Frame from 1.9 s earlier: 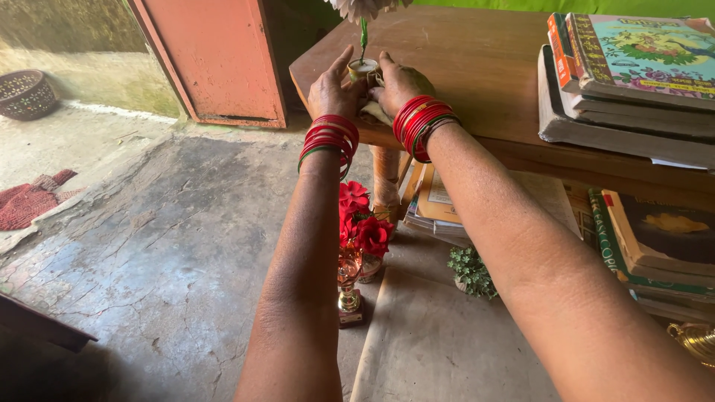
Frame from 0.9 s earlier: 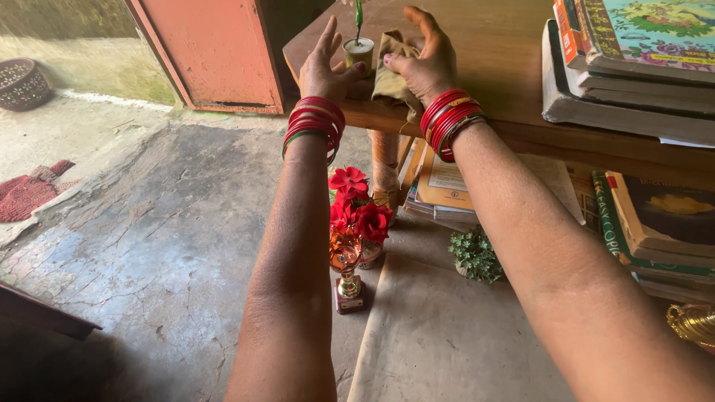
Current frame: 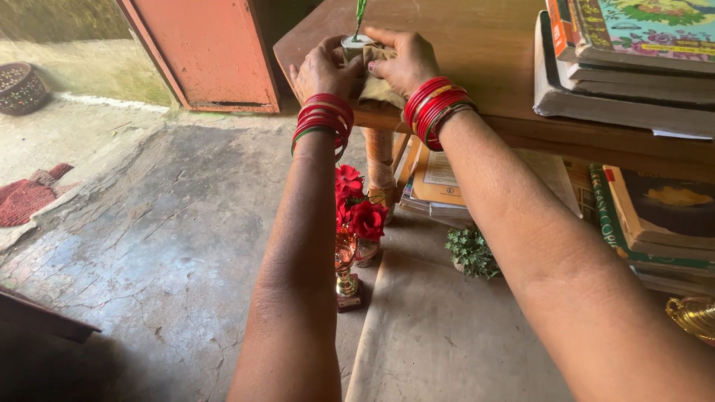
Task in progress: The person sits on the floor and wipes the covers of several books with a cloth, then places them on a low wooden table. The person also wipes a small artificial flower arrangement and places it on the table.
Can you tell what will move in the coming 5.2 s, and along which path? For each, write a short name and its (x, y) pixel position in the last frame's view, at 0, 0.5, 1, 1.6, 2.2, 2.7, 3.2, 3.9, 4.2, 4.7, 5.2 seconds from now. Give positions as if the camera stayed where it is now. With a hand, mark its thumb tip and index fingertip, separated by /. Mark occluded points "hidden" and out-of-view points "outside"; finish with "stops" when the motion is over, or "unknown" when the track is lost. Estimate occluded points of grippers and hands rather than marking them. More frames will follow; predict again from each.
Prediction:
tan wiping cloth: (378, 83) (376, 87) (376, 90) (405, 98) (506, 182) (549, 254) (481, 224) (522, 278) outside outside outside
thin orange book with white text panel: (440, 179) (440, 179) (440, 179) (440, 179) (440, 179) (440, 179) (451, 181) (474, 210) (516, 339) (517, 370) (511, 369)
left hand: (361, 60)/(342, 37) (361, 63)/(352, 32) (364, 63)/(343, 22) (359, 67)/(307, 28) (460, 158)/(417, 98) (484, 238)/(466, 195) (440, 202)/(403, 182) (446, 238)/(428, 226) (502, 378)/(502, 368) (493, 382)/(493, 372) (465, 364)/(459, 350)
right hand: (370, 66)/(370, 29) (367, 69)/(368, 31) (367, 73)/(374, 24) (399, 73)/(403, 55) (500, 149)/(499, 129) (546, 218)/(545, 210) (479, 199)/(491, 191) (519, 248)/(519, 244) outside/(575, 400) outside/(606, 394) outside/(495, 390)

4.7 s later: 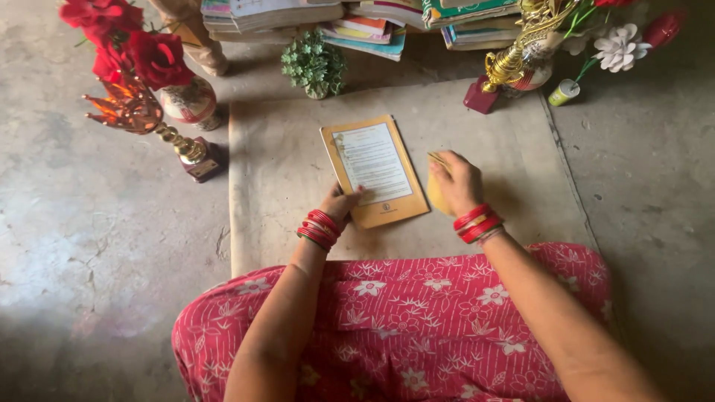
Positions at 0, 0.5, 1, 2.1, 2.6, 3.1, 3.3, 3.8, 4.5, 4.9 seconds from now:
tan wiping cloth: (439, 190) (374, 195) hidden (379, 153) (414, 173) (362, 142) (356, 155) (366, 189) hidden hidden
thin orange book with white text panel: (374, 170) (363, 167) (365, 164) (359, 162) (363, 165) (369, 167) (366, 167) (372, 164) (372, 159) (369, 165)
left hand: (357, 186)/(358, 180) (333, 182)/(327, 174) (344, 195)/(326, 156) (342, 192)/(330, 155) (339, 192)/(330, 157) (343, 196)/(332, 159) (340, 198)/(329, 161) (331, 195)/(330, 155) (344, 192)/(328, 150) (345, 189)/(328, 152)
right hand: (431, 167)/(433, 155) (366, 213)/(352, 189) (350, 158)/(332, 141) (368, 162)/(386, 133) (373, 186)/(393, 157) (337, 161)/(340, 133) (343, 175)/(334, 151) (357, 219)/(341, 194) (377, 202)/(375, 193) (395, 168)/(386, 153)

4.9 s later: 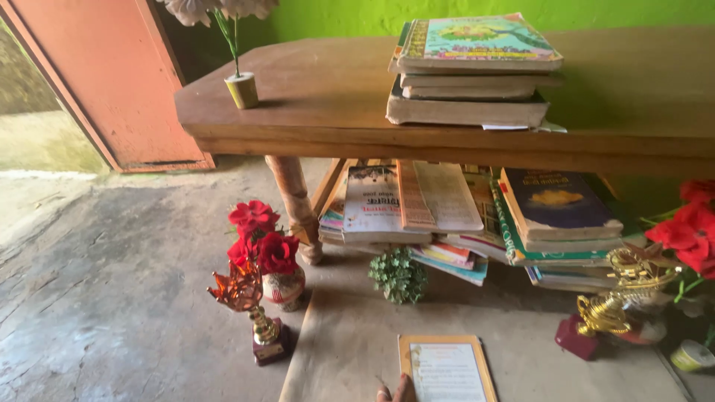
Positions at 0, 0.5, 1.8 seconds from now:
thin orange book with white text panel: (448, 377) (463, 375) (455, 392)
left hand: (416, 395)/(403, 348) (375, 362)/(392, 368) outside/(424, 389)
right hand: (475, 384)/(466, 364) outside (487, 330)/(476, 323)

